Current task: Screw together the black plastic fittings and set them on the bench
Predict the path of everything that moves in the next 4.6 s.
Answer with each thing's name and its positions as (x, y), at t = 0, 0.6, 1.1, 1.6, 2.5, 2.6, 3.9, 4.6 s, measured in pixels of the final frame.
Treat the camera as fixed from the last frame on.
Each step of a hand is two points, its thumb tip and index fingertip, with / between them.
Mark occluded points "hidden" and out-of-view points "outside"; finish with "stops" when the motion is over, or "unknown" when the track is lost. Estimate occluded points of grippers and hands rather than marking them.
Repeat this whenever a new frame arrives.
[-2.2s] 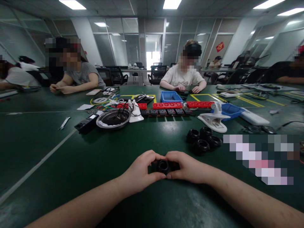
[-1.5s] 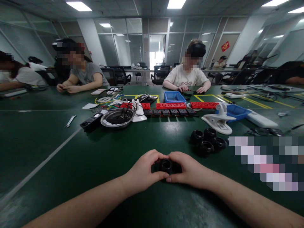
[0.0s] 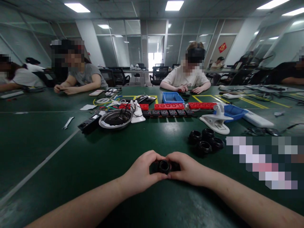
left hand: (167, 176)/(167, 165) (166, 174)/(166, 163) (162, 170)/(164, 159) (165, 178)/(168, 164) (163, 173)/(164, 161) (162, 172)/(163, 160) (166, 179)/(167, 166) (166, 178)/(167, 165)

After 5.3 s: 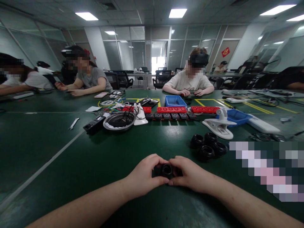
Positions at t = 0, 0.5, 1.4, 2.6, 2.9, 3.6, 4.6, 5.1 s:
right hand: (169, 184)/(171, 175) (166, 183)/(167, 169) (168, 181)/(163, 167) (166, 178)/(170, 170) (167, 183)/(163, 169) (165, 181)/(167, 170) (170, 181)/(170, 175) (165, 183)/(163, 168)

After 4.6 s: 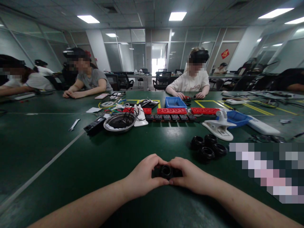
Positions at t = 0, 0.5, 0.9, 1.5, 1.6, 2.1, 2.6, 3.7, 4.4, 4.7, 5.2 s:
right hand: (170, 183)/(170, 177) (165, 185)/(163, 170) (167, 184)/(170, 176) (171, 185)/(169, 177) (170, 185)/(171, 177) (167, 184)/(166, 171) (165, 182)/(170, 173) (169, 183)/(169, 176) (168, 181)/(170, 175) (164, 183)/(171, 174) (170, 185)/(171, 178)

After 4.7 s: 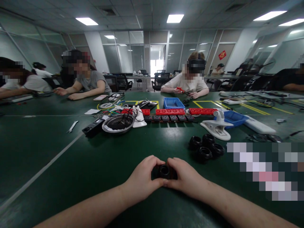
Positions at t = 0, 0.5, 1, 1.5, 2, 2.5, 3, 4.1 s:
right hand: (162, 183)/(169, 174) (169, 185)/(169, 178) (164, 184)/(166, 173) (167, 182)/(167, 175) (166, 184)/(164, 174) (163, 186)/(168, 174) (168, 184)/(167, 175) (169, 187)/(168, 177)

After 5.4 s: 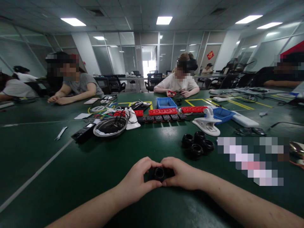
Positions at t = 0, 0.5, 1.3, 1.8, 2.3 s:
right hand: (164, 186)/(161, 176) (156, 186)/(157, 169) (156, 191)/(158, 173) (158, 187)/(163, 176) (163, 185)/(159, 176)

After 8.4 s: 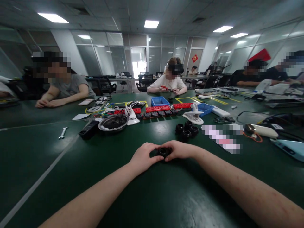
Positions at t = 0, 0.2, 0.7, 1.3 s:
right hand: (166, 162)/(159, 154) (167, 162)/(164, 156) (163, 163)/(157, 150) (159, 157)/(161, 152)

